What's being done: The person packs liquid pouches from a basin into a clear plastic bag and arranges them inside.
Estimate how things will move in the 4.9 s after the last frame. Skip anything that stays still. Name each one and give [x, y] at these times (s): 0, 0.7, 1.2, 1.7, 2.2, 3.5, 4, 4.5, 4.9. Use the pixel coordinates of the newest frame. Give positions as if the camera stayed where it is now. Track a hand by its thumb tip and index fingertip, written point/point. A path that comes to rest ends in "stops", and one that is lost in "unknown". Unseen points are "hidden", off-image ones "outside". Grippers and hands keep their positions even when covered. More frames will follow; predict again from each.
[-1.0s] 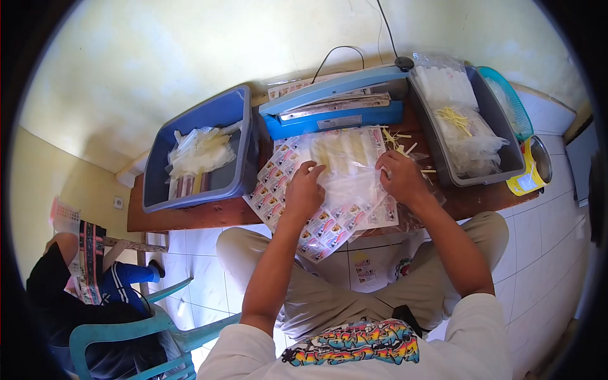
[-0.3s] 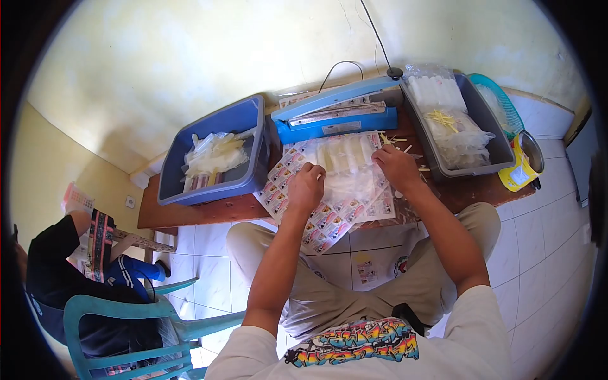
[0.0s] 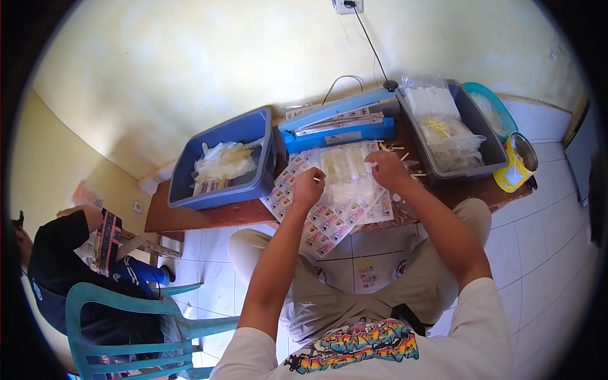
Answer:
clear plastic bag of pale liquid pouches: [343, 165] [344, 158] [341, 136] [342, 134] [345, 135] [342, 143] [346, 164] [339, 167] [342, 167]
left hand: [322, 181]/[321, 176] [320, 170]/[322, 167] [313, 129]/[313, 127] [314, 124]/[317, 119] [322, 132]/[320, 124] [312, 143]/[314, 140] [322, 187]/[328, 186] [320, 172]/[327, 162] [338, 180]/[339, 168]
right hand: [370, 167]/[369, 160] [369, 152]/[369, 152] [366, 117]/[366, 116] [367, 113]/[366, 111] [368, 115]/[370, 114] [371, 127]/[371, 125] [380, 172]/[376, 169] [356, 170]/[351, 162] [349, 175]/[346, 166]

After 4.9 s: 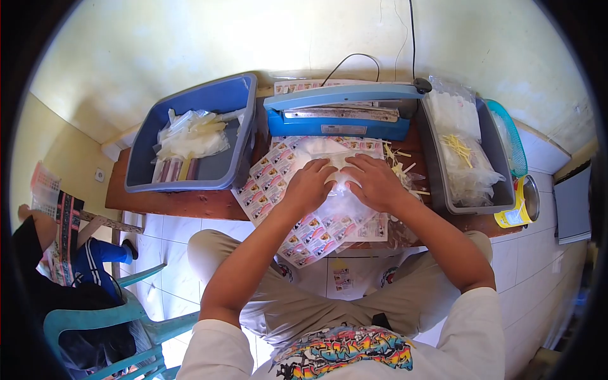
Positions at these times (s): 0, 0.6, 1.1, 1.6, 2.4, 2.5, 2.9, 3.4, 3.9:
clear plastic bag of pale liquid pouches: [339, 171] [343, 172] [352, 170] [351, 168] [351, 172] [350, 173] [350, 172] [352, 150] [348, 132]
left hand: [332, 185]/[335, 170] [334, 189]/[336, 171] [350, 183]/[349, 158] [349, 183]/[348, 156] [315, 203]/[332, 176] [310, 207]/[330, 185] [317, 195]/[323, 191] [318, 131]/[318, 127] [316, 110]/[314, 110]
right hand: [347, 185]/[345, 171] [354, 191]/[350, 164] [355, 187]/[359, 158] [353, 187]/[359, 157] [392, 192]/[377, 175] [396, 196]/[379, 183] [389, 189]/[388, 185] [396, 135]/[390, 128] [389, 111]/[386, 105]

